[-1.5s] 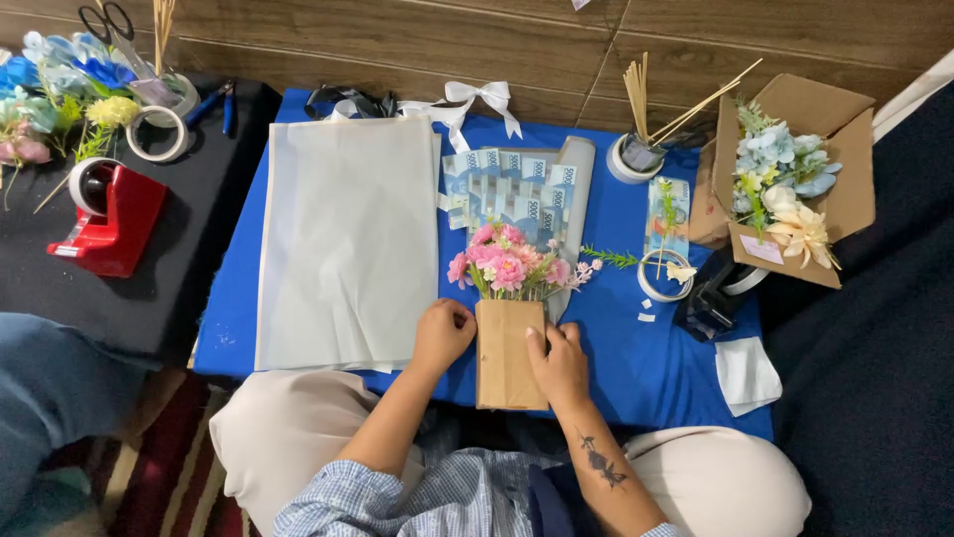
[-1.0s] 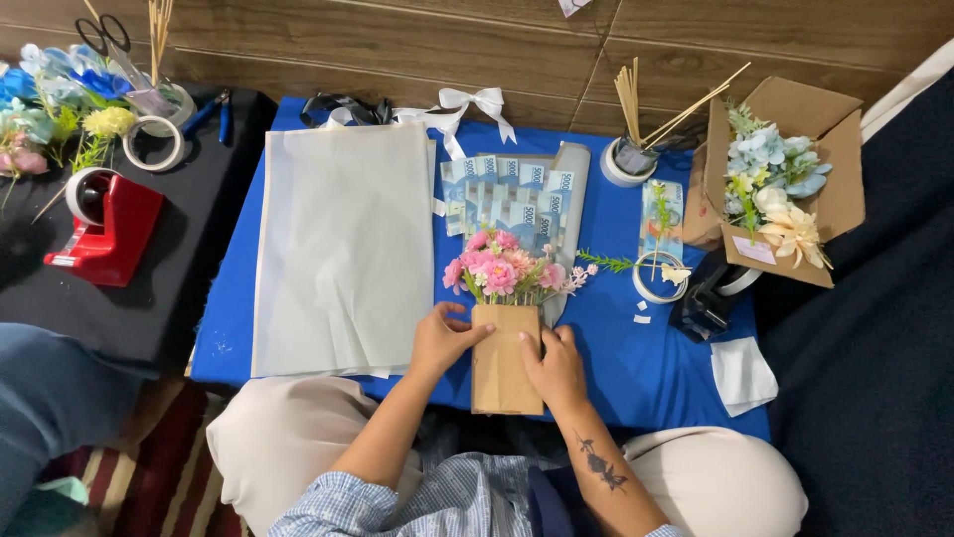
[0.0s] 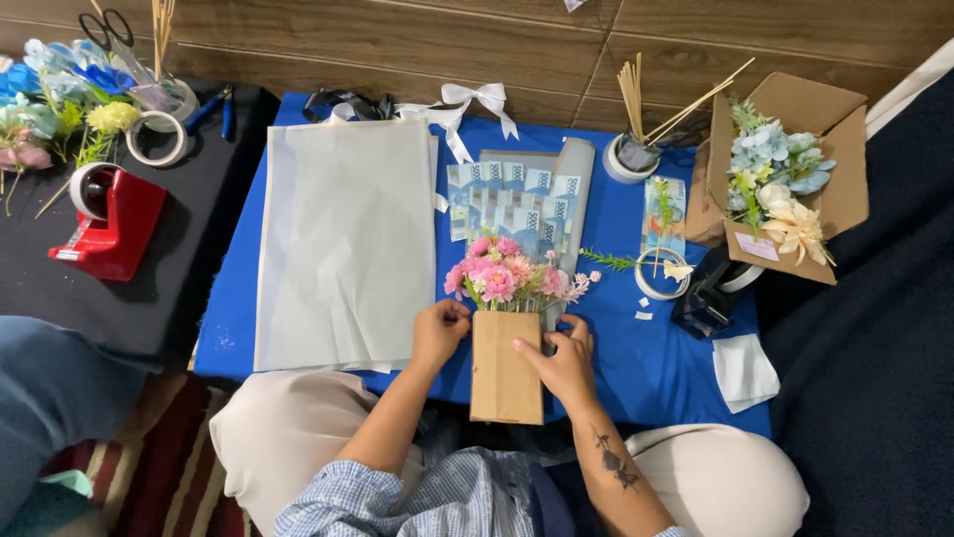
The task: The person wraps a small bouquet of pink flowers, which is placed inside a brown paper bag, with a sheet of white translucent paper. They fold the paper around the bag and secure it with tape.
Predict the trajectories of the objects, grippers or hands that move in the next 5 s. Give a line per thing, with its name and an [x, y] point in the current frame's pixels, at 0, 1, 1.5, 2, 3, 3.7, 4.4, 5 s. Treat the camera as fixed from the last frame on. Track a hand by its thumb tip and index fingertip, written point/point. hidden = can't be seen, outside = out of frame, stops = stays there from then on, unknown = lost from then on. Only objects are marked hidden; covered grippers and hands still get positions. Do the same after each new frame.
left hand: [462, 323]/[467, 315] [492, 333]/[469, 310] stops
right hand: [511, 342]/[543, 339] [514, 346]/[543, 340] [552, 331]/[548, 319] [548, 335]/[549, 319] [547, 357]/[544, 343] [551, 342]/[550, 343] [552, 344]/[565, 326] [543, 340]/[556, 322]

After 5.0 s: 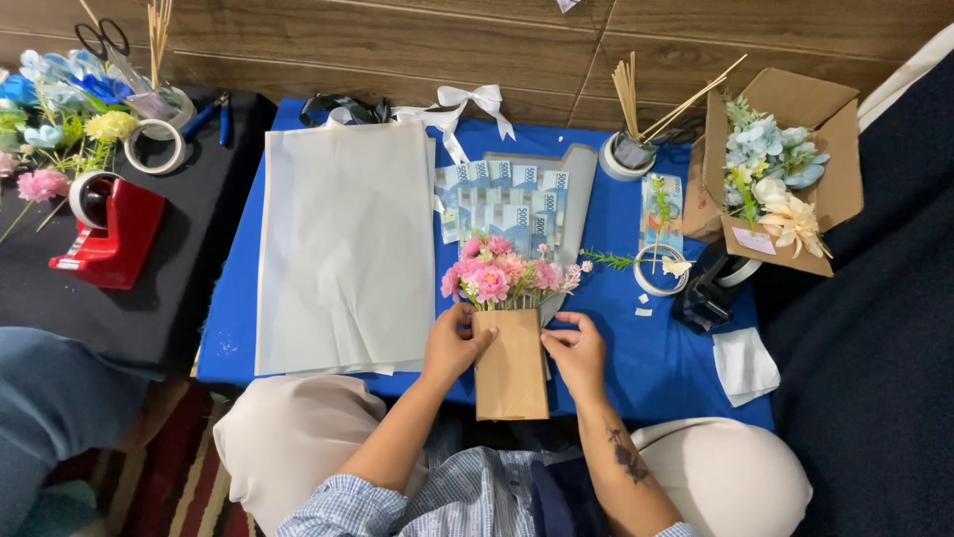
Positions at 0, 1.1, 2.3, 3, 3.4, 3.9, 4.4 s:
pink flower and banknote bouquet in brown paper bag: [507, 298] [507, 300] [506, 297] [507, 295] [507, 292] [518, 286] [532, 273]
translucent white wrapping sheet: [344, 248] [344, 248] [344, 248] [344, 248] [344, 248] [348, 252] [400, 257]
left hand: [493, 333]/[476, 312] [494, 330]/[478, 311] [496, 334]/[467, 311] [488, 336]/[468, 323] [473, 324]/[473, 319] [427, 328]/[420, 303] [489, 339]/[481, 312]
right hand: [544, 338]/[556, 320] [529, 341]/[517, 339] [520, 340]/[538, 342] [522, 336]/[550, 331] [514, 337]/[537, 335] [536, 329]/[542, 331] [549, 319]/[551, 322]

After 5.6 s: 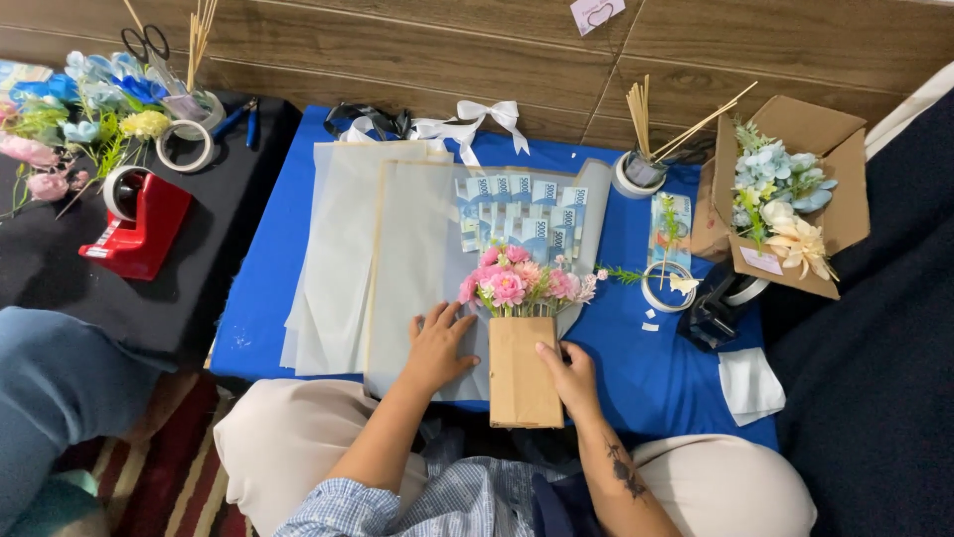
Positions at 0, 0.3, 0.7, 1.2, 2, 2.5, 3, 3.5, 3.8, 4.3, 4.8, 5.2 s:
left hand: [476, 362]/[473, 318] [434, 333]/[420, 298] [395, 350]/[361, 337] [490, 355]/[474, 345] [496, 357]/[482, 339] [495, 357]/[481, 336] [500, 363]/[486, 339] [501, 364]/[488, 340] [469, 345]/[454, 329] [520, 385]/[526, 356] [521, 400]/[530, 357] [520, 400]/[530, 357]
right hand: [533, 346]/[544, 347] [530, 342]/[544, 345] [534, 342]/[560, 337] [532, 342]/[565, 333] [536, 348]/[578, 334] [533, 353]/[572, 339] stops

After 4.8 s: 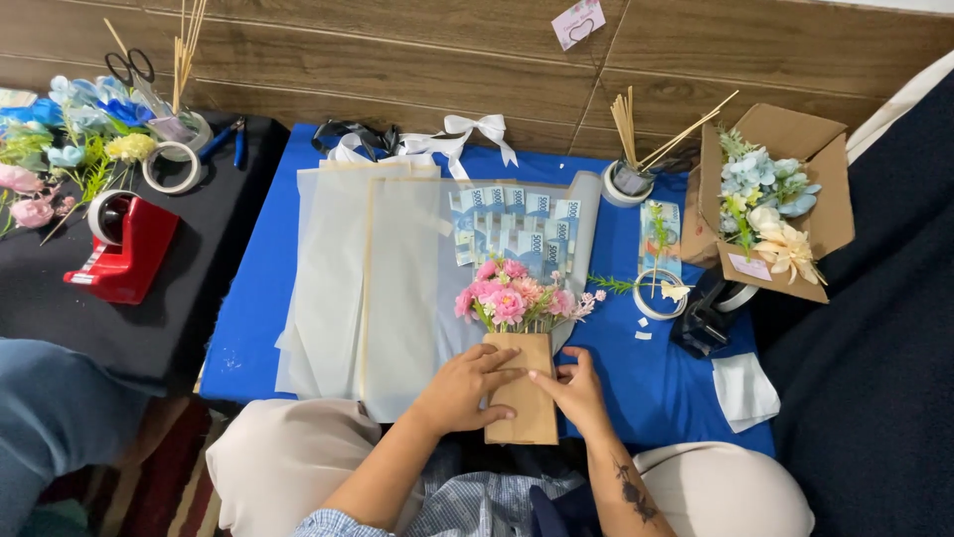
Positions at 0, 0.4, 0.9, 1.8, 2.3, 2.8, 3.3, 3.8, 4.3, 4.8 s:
right hand: [530, 376]/[564, 355] [533, 376]/[564, 355] [535, 375]/[566, 355] [535, 374]/[567, 354] [548, 369]/[574, 353] [741, 327]/[724, 331] [718, 332]/[723, 337] [704, 344]/[709, 348] [700, 352]/[706, 354] [664, 326]/[661, 313]

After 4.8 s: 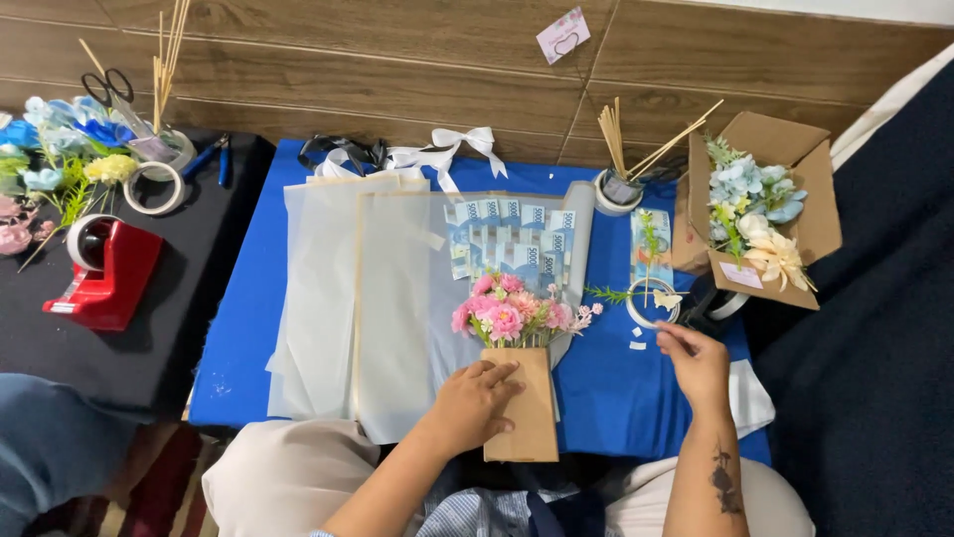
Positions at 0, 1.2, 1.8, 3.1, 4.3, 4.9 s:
left hand: [506, 430]/[520, 385] [522, 409]/[527, 395] [523, 424]/[531, 397] [521, 423]/[530, 400] [526, 423]/[532, 401] [521, 428]/[531, 402]
right hand: [662, 335]/[658, 323] [512, 187]/[500, 159] [513, 206]/[484, 168] [508, 199]/[487, 151] [501, 201]/[476, 175] [490, 198]/[503, 198]

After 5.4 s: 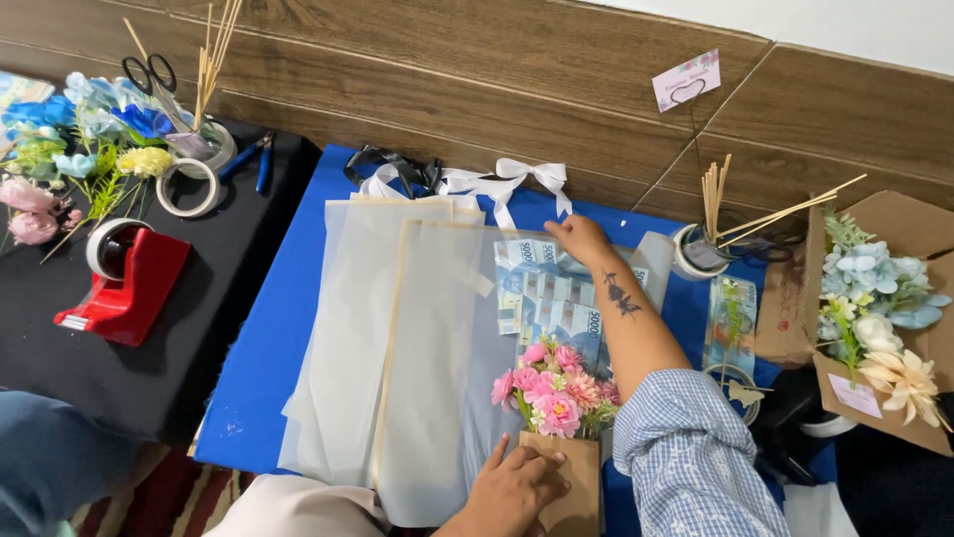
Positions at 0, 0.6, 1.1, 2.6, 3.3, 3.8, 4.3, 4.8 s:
left hand: [550, 519]/[565, 487] [528, 522]/[555, 470] outside/[551, 489] [456, 452]/[437, 406] [483, 442]/[477, 426] [498, 440]/[487, 427] [496, 445]/[499, 431] [487, 469]/[505, 446]
right hand: [544, 223]/[563, 240] [643, 262]/[634, 253] [563, 530]/[565, 484] [562, 522]/[569, 473] stops

